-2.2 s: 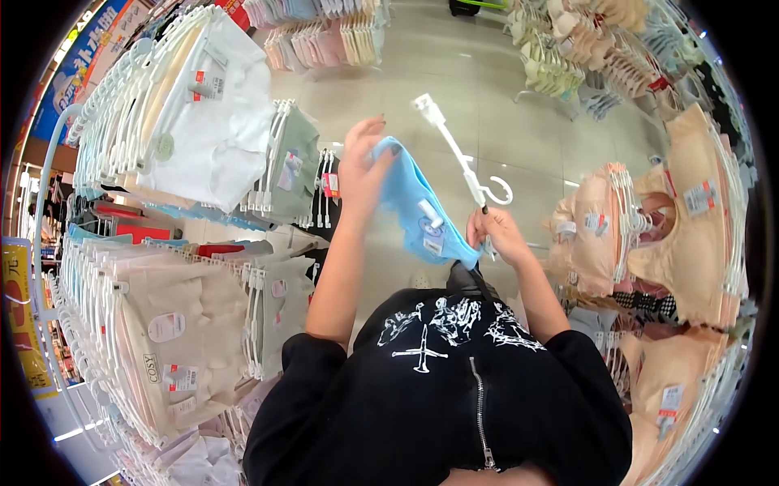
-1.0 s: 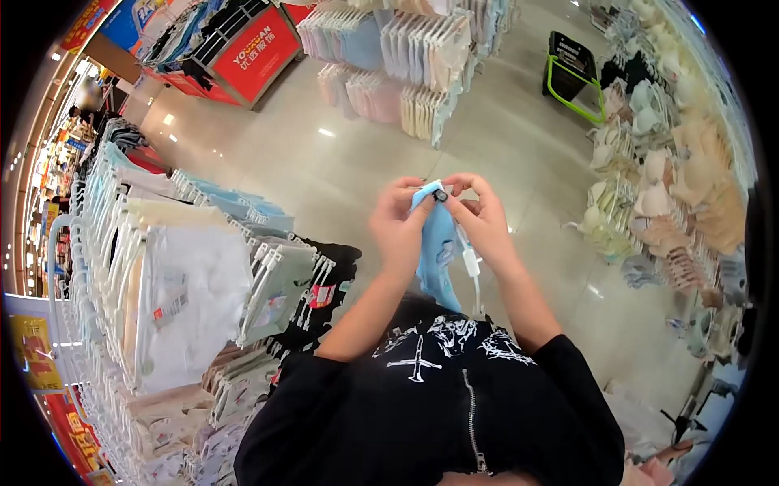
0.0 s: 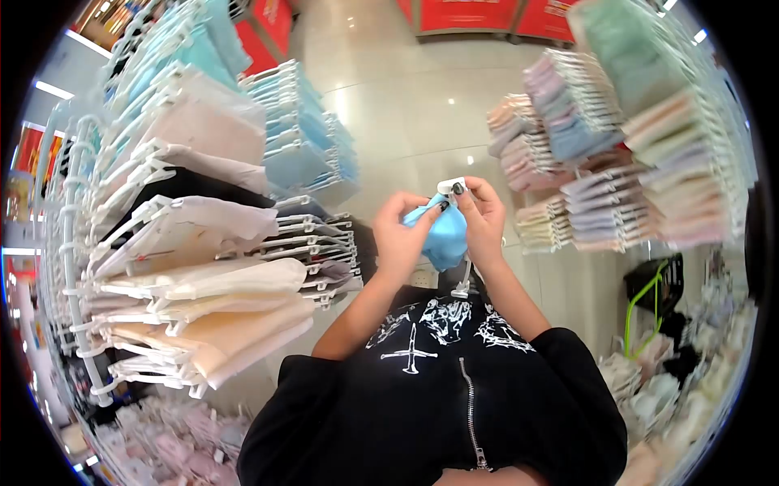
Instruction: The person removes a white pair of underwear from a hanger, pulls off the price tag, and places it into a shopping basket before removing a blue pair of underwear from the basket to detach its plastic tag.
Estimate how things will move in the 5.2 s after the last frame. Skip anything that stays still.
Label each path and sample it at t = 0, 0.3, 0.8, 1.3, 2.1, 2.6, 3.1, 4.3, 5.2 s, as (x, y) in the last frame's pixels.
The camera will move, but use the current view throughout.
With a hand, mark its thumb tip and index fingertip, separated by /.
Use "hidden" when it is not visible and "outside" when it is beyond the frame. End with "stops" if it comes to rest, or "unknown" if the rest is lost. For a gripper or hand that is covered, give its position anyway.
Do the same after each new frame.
light blue underwear: (444, 237) (432, 156) (460, 36) outside outside outside outside (224, 16) (177, 28)
white plastic clip hanger: (469, 258) (461, 164) (489, 37) outside outside outside outside (217, 25) (172, 36)
left hand: (436, 209)/(429, 206) (411, 141)/(406, 136) (447, 28)/(441, 23) outside outside outside outside (221, 11)/(217, 13) (171, 33)/(169, 34)
right hand: (459, 191)/(458, 182) (436, 114)/(431, 114) (466, 16)/(464, 18) outside outside outside outside (225, 11)/(228, 14) (176, 26)/(174, 29)

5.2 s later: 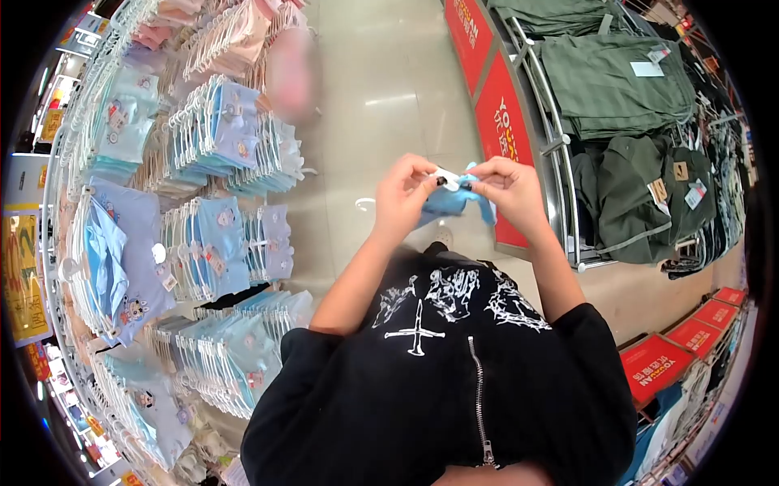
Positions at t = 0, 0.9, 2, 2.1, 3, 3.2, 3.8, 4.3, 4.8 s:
light blue underwear: (450, 204) (399, 50) (316, 36) (304, 25) (327, 25) (324, 26) (334, 26) (323, 27) (360, 23)
white plastic clip hanger: (408, 200) (364, 49) (325, 14) (317, 6) (325, 11) (322, 13) (340, 7) (309, 8) (328, 11)
left hand: (434, 180)/(434, 173) (393, 31)/(388, 32) (262, 41)/(269, 42) (270, 36)/(275, 36) (308, 17)/(313, 22) (305, 18)/(310, 23) (319, 17)/(317, 18) (256, 43)/(260, 40) (308, 55)/(309, 55)
right hand: (473, 187)/(469, 177) (407, 28)/(401, 24) (388, 10)/(383, 9) (389, 7)/(382, 4) (326, 9)/(325, 9) (324, 13)/(323, 11) (333, 15)/(327, 10) (371, 5)/(370, 2) outside

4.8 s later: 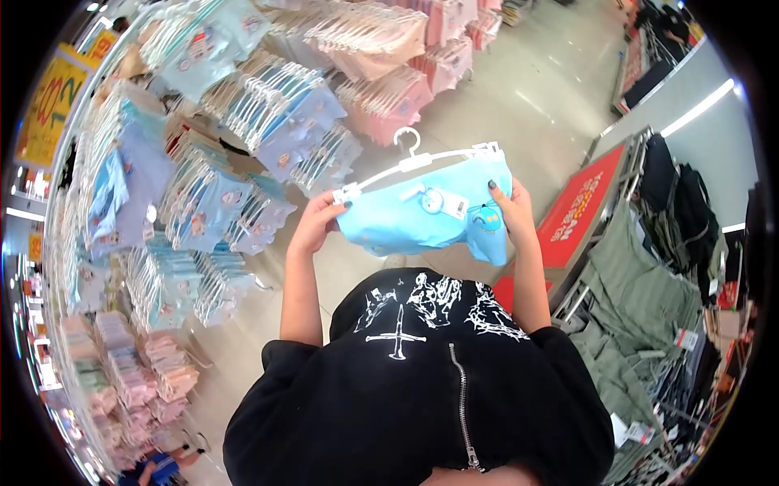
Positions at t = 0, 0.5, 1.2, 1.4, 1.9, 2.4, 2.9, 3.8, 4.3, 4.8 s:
light blue underwear: (424, 213) (402, 229) (302, 139) (300, 134) (301, 130) (280, 104) (213, 53) (235, 95) (333, 305) (282, 288)
white plastic clip hanger: (415, 163) (365, 188) (281, 110) (286, 106) (286, 106) (257, 63) (196, 25) (234, 91) (316, 290) (277, 275)
left hand: (345, 203)/(353, 196) (321, 229)/(321, 229) (262, 151)/(262, 151) (257, 145)/(257, 146) (256, 144)/(256, 143) (209, 94)/(209, 90) (166, 59)/(162, 57) (198, 135)/(196, 129) (294, 313)/(291, 310) (293, 365)/(290, 363)
right hand: (490, 184)/(486, 176) (470, 227)/(467, 215) (509, 268)/(506, 263) (495, 269)/(492, 265) (480, 259)/(475, 255) (475, 255)/(470, 252) (474, 261)/(469, 256) (436, 248)/(435, 243) (348, 267)/(344, 260) (290, 264)/(293, 261)

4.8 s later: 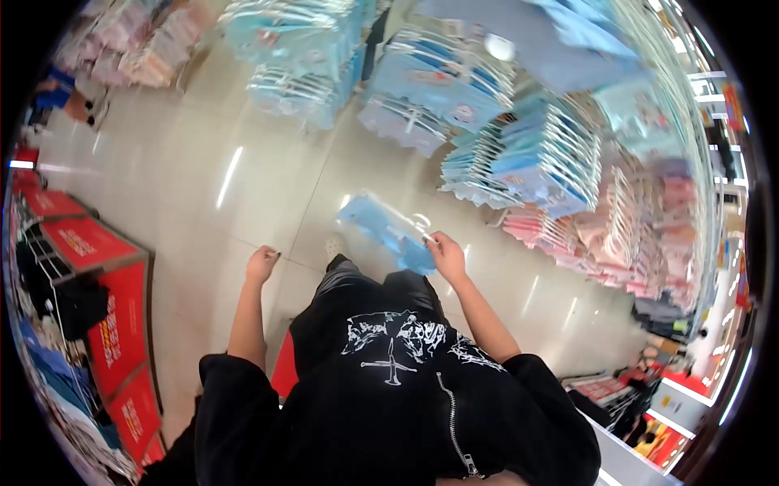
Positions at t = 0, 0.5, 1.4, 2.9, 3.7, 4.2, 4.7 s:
light blue underwear: (389, 231) (383, 152) (402, 136) hidden hidden hidden hidden
white plastic clip hanger: (404, 220) (395, 140) (409, 115) hidden hidden hidden hidden
left hand: (277, 256)/(274, 249) (338, 333)/(339, 331) (323, 310)/(325, 307) (303, 272)/(302, 278) (531, 302)/(529, 302) (546, 268)/(541, 265) (591, 296)/(587, 294)
right hand: (430, 241)/(431, 240) (414, 152)/(417, 152) (426, 132)/(428, 130) (465, 305)/(462, 302) (467, 385)/(463, 382) (519, 367)/(515, 366) (549, 357)/(543, 358)

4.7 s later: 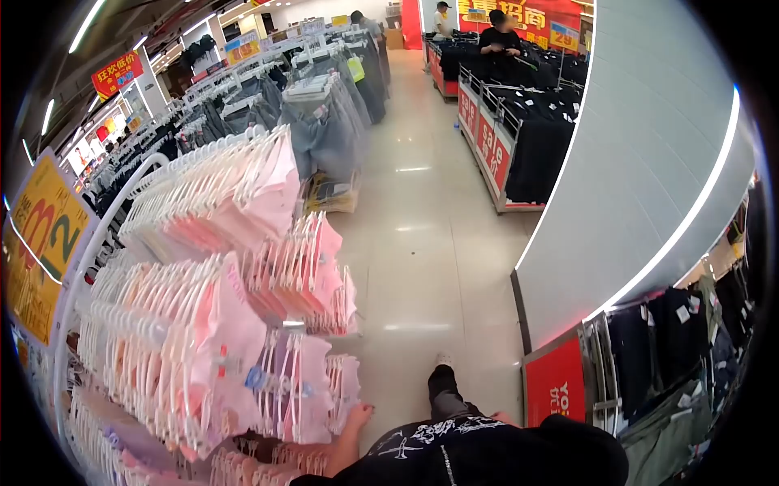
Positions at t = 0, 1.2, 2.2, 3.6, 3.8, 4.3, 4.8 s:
left hand: (372, 407)/(372, 407) (370, 287)/(371, 291) (363, 223)/(363, 227) (277, 246)/(279, 248) (240, 233)/(244, 236) (239, 248)/(243, 248) (191, 268)/(195, 267)
right hand: (485, 419)/(488, 419) (452, 241)/(458, 245) (395, 177)/(397, 179) (281, 189)/(280, 191) (246, 186)/(246, 192) (236, 207)/(236, 210) (210, 217)/(211, 220)

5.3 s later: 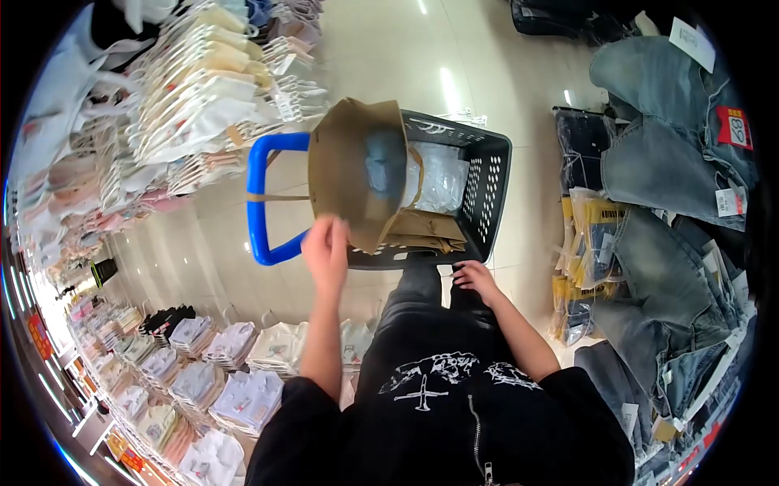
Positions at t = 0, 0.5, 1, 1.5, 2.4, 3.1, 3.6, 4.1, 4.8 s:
light blue underwear: (381, 158) (378, 153) (374, 147) (369, 142) (368, 198) (367, 198) (332, 237) (454, 385) (351, 439)
white plastic clip hanger: (448, 118) (448, 118) (448, 118) (448, 118) (423, 117) (428, 109) (472, 98) (535, 234) (350, 419)
left hand: (338, 222)/(344, 229) (395, 157)/(387, 149) (386, 158)/(381, 154) (368, 134)/(366, 132) (358, 193)/(355, 191) (363, 198)/(360, 192) (307, 274)/(301, 267) (417, 432)/(407, 415) (318, 469)/(321, 464)
right hand: (466, 269)/(459, 268) (453, 256)/(450, 254) (471, 231)/(465, 228) (482, 201)/(476, 199) (446, 118)/(437, 110) (451, 103)/(448, 100) (485, 126)/(486, 123) (544, 262)/(548, 259) (380, 434)/(367, 419)

